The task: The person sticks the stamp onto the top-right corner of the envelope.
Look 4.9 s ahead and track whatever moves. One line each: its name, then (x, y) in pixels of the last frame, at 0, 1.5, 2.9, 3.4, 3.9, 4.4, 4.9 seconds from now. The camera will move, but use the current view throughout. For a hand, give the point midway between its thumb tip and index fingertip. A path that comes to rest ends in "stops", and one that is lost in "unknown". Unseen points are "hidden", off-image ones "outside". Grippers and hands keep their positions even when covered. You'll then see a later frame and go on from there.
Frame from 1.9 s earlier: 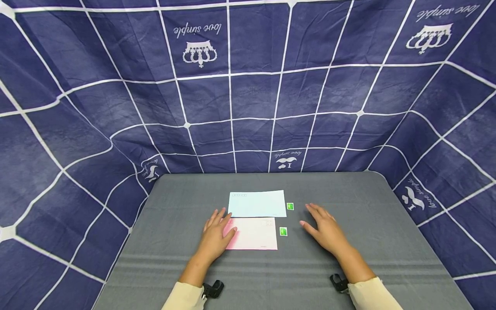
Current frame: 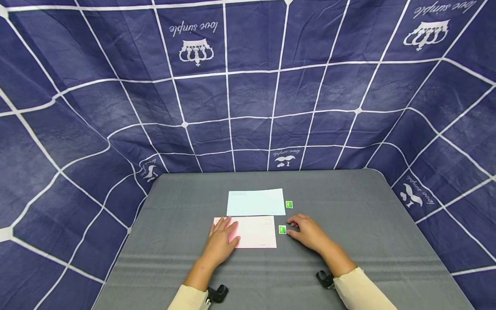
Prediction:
green postage stamp: (282, 230) (282, 230) (275, 223) (270, 220) (265, 220) stops
right hand: (286, 231) (286, 231) (278, 224) (273, 221) (268, 221) stops

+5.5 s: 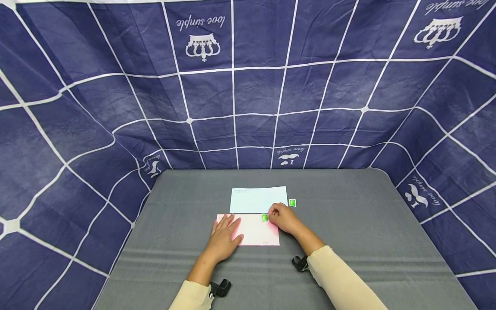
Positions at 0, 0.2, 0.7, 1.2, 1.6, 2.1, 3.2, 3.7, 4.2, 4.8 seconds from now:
right hand: (268, 219) (268, 219) (269, 220) (266, 221) (265, 223) (265, 223) (265, 223) (268, 219) (270, 216) (277, 213)

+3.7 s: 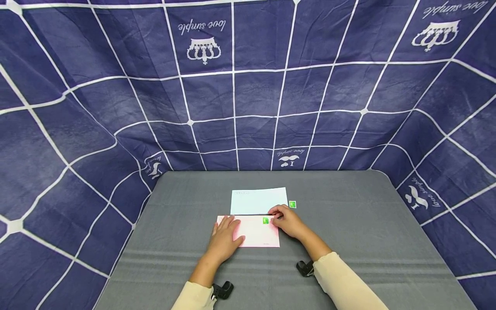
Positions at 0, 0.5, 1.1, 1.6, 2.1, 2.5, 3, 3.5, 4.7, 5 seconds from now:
left hand: (238, 232) (239, 232) (238, 220) (241, 214) (242, 210) stops
right hand: (268, 220) (270, 218) (277, 215) (288, 210) (294, 208) (296, 206) stops

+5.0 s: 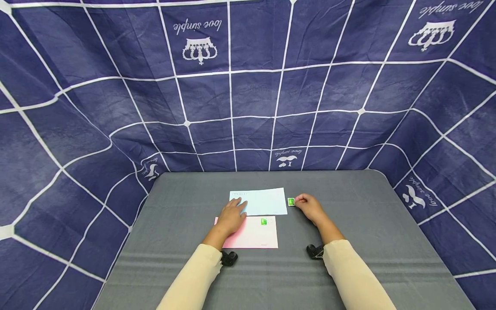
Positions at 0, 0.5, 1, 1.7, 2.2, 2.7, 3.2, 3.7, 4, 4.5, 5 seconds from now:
green postage stamp: (291, 201) (289, 199) (284, 196) (278, 192) (277, 192) stops
right hand: (294, 204) (292, 201) (286, 197) (280, 195) (278, 194) (277, 195) (277, 195) (277, 196) (277, 196) (275, 194) (273, 194)

